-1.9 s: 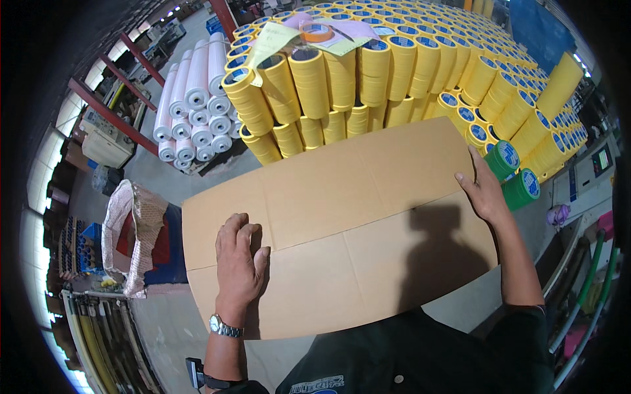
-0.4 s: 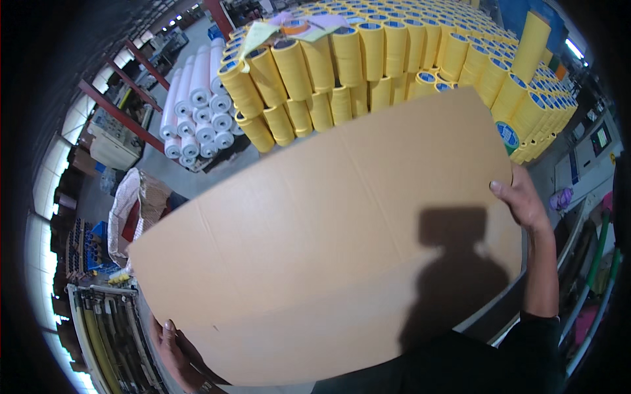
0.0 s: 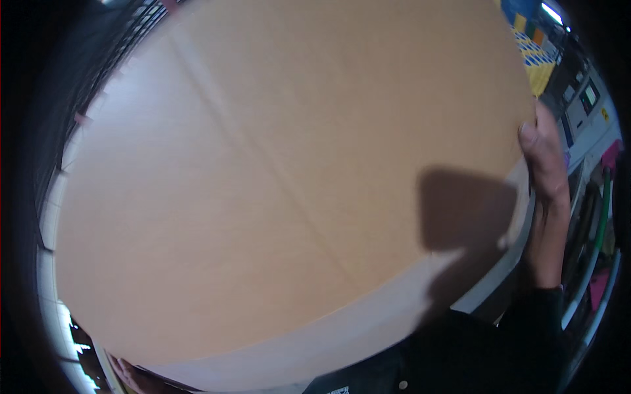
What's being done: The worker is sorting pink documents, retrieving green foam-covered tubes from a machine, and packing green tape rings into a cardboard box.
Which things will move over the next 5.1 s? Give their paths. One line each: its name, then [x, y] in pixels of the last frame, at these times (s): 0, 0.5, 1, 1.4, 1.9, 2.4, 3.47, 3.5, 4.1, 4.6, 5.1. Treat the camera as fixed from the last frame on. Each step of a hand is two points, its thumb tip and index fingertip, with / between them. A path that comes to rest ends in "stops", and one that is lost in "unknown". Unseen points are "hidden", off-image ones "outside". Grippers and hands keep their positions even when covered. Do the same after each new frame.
large brown cardboard box: [291, 192] [226, 114] [280, 139] [298, 146] [297, 153] [277, 168] [293, 185] [294, 184] [282, 179] [277, 166] [267, 170]
left hand: [119, 360]/[108, 346] [128, 270]/[120, 267] [199, 244]/[195, 242] [229, 238]/[228, 238] [244, 249]/[245, 248] [250, 260]/[255, 259] [224, 282]/[230, 280] [225, 281]/[230, 280] [163, 242]/[167, 229] [208, 229]/[196, 202] [183, 223]/[179, 200]
right hand: [522, 128]/[498, 86] [388, 121]/[410, 87] [387, 160]/[395, 143] [405, 191]/[403, 179] [438, 173]/[442, 160] [288, 93]/[284, 70] [366, 179]/[362, 172] [368, 178]/[364, 168] [369, 198]/[359, 182] [343, 202]/[325, 178] [367, 209]/[354, 201]

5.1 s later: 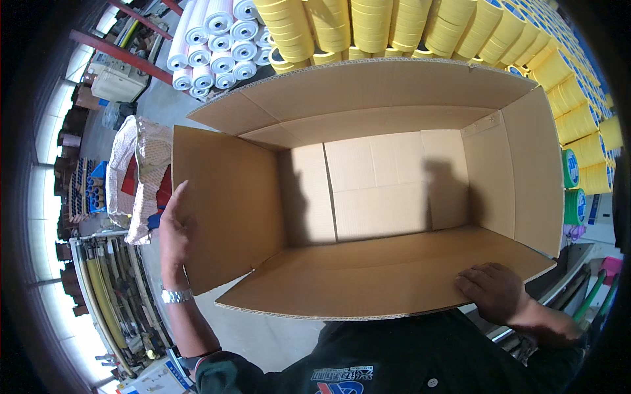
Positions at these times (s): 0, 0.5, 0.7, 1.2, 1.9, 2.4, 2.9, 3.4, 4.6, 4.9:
large brown cardboard box: [363, 192] [366, 201] [379, 203] [395, 210] [396, 183] [400, 174] [407, 167] [422, 155] [423, 141] [423, 141]
left hand: [194, 223]/[187, 184] [237, 213]/[232, 201] [254, 241]/[234, 214] [246, 238]/[234, 212] [251, 220]/[246, 197] [261, 224]/[236, 195] [328, 268]/[331, 258] [406, 230]/[413, 201] [460, 147]/[463, 140] [489, 119]/[493, 117]
right hand: [469, 298]/[461, 282] [471, 304]/[466, 289] [471, 294]/[466, 281] [449, 331]/[450, 314] [422, 307]/[420, 287] [454, 256]/[458, 239] [454, 253]/[456, 243] [448, 244]/[449, 239] [569, 192]/[576, 178] [563, 189]/[563, 191]

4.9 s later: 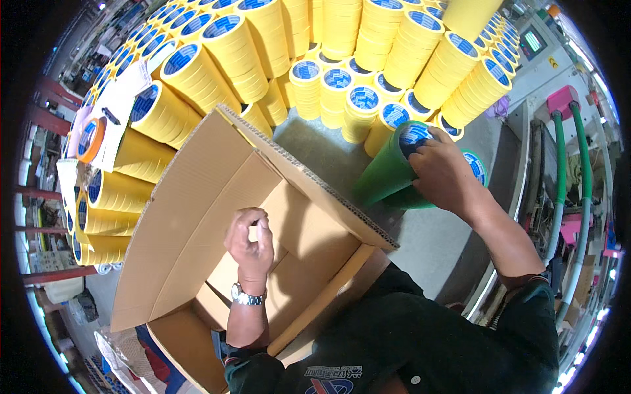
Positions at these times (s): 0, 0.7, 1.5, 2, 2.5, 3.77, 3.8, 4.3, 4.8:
small stack of green tape rolls: [412, 145] [427, 107] [316, 246] [325, 252] [319, 239] [321, 246] [321, 247] [320, 240] [323, 248]
thin green tape ring: hidden hidden [270, 216] [277, 200] stops
left hand: [261, 218]/[260, 215] [250, 243]/[233, 225] [285, 218]/[262, 209] [290, 212]/[282, 199] [318, 258]/[307, 219] [308, 235]/[298, 217] [308, 234]/[297, 216] [304, 235]/[310, 223] [309, 240]/[311, 229]
right hand: [425, 172]/[427, 175] [428, 155]/[429, 135] [333, 273]/[326, 260] [337, 268]/[319, 254] [327, 256]/[328, 248] [329, 266]/[329, 255] [330, 266]/[330, 255] [330, 259]/[330, 250] [329, 243]/[328, 240]

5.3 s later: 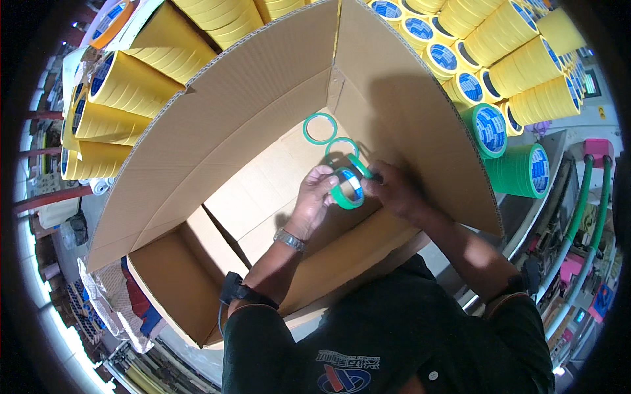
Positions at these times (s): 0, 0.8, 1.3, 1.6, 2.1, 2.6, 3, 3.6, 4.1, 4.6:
small stack of green tape rolls: [361, 167] [364, 174] [388, 186] [391, 199] [393, 188] [394, 192] [393, 190] stops
thin green tape ring: [319, 128] [319, 128] [319, 128] [319, 128] [319, 128] [319, 128] [319, 128] [327, 135] stops
thin green tape ring: [342, 153] [342, 153] [342, 153] [342, 153] [342, 153] [340, 149] [349, 160] stops
thin green tape ring: [346, 188] [358, 192] [362, 195] [361, 195] [366, 192] stops
left hand: [333, 180]/[333, 173] [344, 177]/[344, 170] [361, 207]/[357, 184] [362, 207]/[357, 185] [365, 202]/[364, 182] [351, 173]/[351, 157] [357, 183]/[361, 168] [334, 153]/[337, 145] [338, 157]/[342, 150] [342, 159]/[339, 145]
right hand: [363, 181]/[368, 177] [362, 195]/[369, 187] [389, 217]/[394, 203] [388, 226]/[393, 214] [388, 219]/[392, 202] [392, 220]/[394, 206] [389, 220]/[392, 209] [387, 217]/[389, 203] stops

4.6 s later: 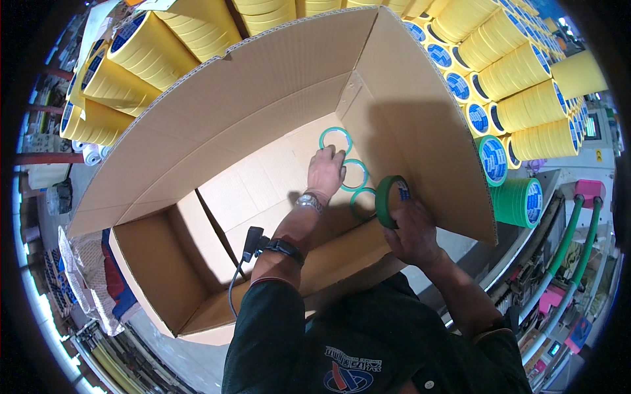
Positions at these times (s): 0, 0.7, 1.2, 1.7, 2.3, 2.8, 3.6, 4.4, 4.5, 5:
left hand: [344, 168]/[343, 154] [338, 160]/[336, 151] [341, 167]/[343, 157] [345, 168]/[346, 160] [342, 163]/[344, 156] [332, 152]/[335, 146] [342, 168]/[346, 162] [341, 176]/[345, 161] [339, 176]/[344, 162] [331, 151]/[334, 147]

